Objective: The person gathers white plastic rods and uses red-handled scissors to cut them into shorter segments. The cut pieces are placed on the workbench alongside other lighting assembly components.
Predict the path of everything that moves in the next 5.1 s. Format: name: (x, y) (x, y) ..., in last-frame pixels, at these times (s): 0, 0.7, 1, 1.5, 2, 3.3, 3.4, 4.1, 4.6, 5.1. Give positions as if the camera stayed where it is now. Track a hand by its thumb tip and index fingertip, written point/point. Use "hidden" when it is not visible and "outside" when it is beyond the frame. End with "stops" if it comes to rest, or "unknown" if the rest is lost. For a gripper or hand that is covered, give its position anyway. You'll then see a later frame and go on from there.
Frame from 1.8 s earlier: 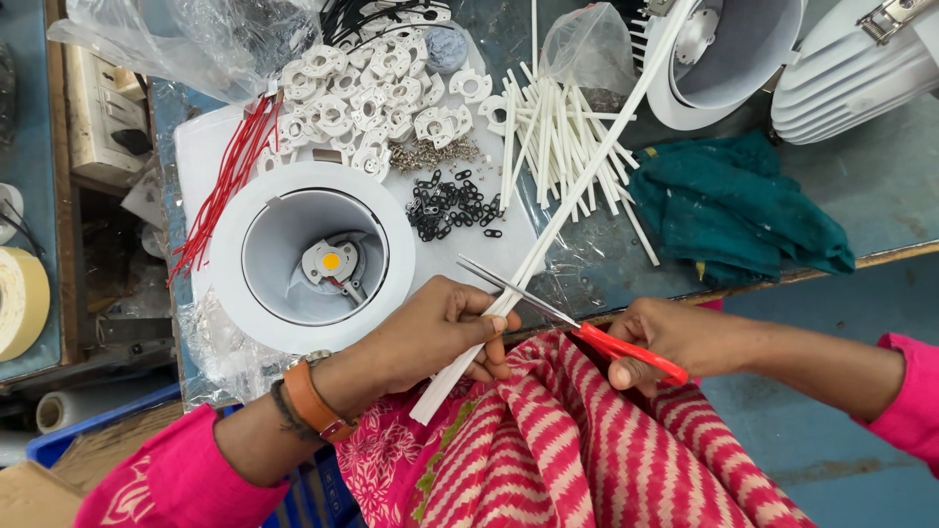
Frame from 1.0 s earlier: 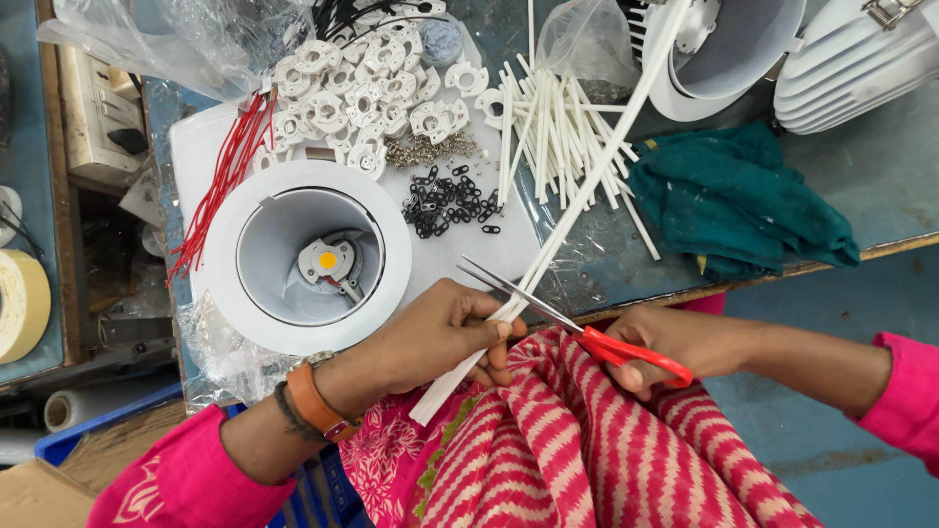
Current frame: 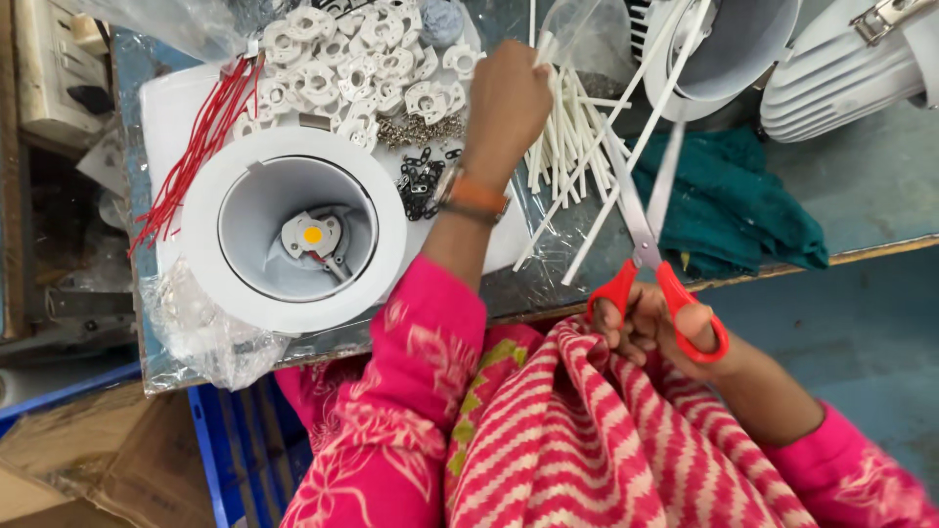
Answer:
red-handled scissors: (647, 257) (693, 223) (689, 219) (731, 235) (691, 380) (702, 395) (706, 394) (757, 419) (715, 411) (712, 416)
bunch of long white plastic rods: (634, 135) (637, 100) (644, 92) (660, 133) (669, 147) (692, 159) (695, 162) (688, 173) stops
short white rod segments: (544, 51) (487, 131) stops
left hand: (542, 60)/(531, 60) (580, 193)/(572, 212) (589, 190)/(595, 206) (636, 197)/(655, 194) (654, 182)/(679, 166) (672, 231)/(693, 219) (677, 238)/(699, 223) (670, 249)/(692, 223) (676, 251)/(695, 221) (664, 250)/(688, 231)
right hand: (717, 312)/(616, 324) (597, 251)/(628, 226) (587, 248)/(627, 214) (626, 252)/(674, 219) (611, 313)/(669, 290) (629, 325)/(665, 307) (629, 327)/(670, 307) (655, 341)/(685, 311) (642, 337)/(667, 315) (641, 338)/(664, 323)

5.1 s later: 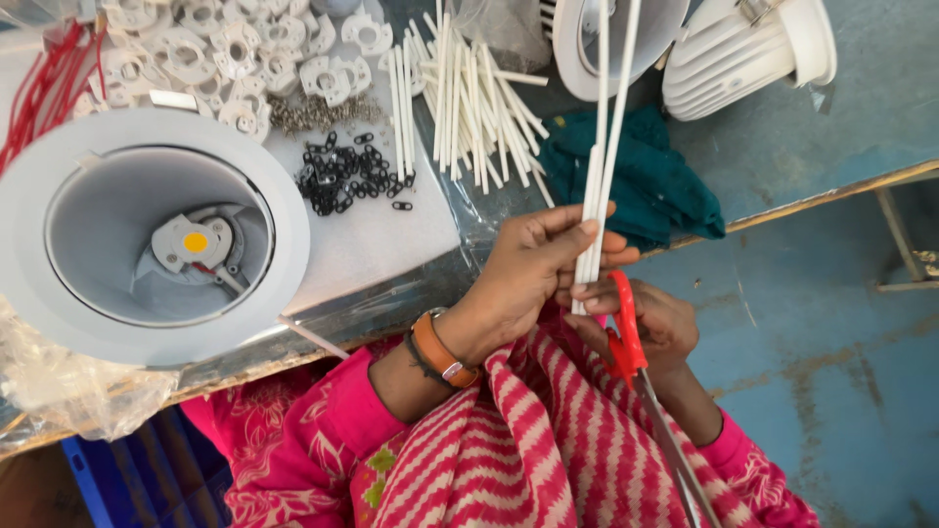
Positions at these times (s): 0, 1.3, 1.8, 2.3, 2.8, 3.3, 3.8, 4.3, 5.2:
red-handled scissors: (640, 381) (630, 391) (611, 305) (504, 278) (484, 272) (467, 270) (473, 260) (479, 270) (474, 276)
bunch of long white plastic rods: (606, 151) (600, 145) (526, 130) (509, 133) (487, 130) (460, 144) (485, 112) (490, 126) (470, 134)
left hand: (588, 228)/(608, 209) (597, 190)/(614, 188) (477, 248)/(492, 254) (432, 265)/(444, 273) (404, 261)/(421, 267) (390, 263)/(405, 273) (403, 248)/(407, 268) (403, 257)/(419, 265) (392, 259)/(409, 268)
right hand: (572, 315)/(592, 298) (562, 337)/(586, 309) (661, 360)/(616, 362) (526, 321)/(555, 340) (498, 320)/(542, 336) (479, 322)/(533, 337) (484, 306)/(520, 325) (495, 322)/(538, 334) (488, 333)/(531, 336)

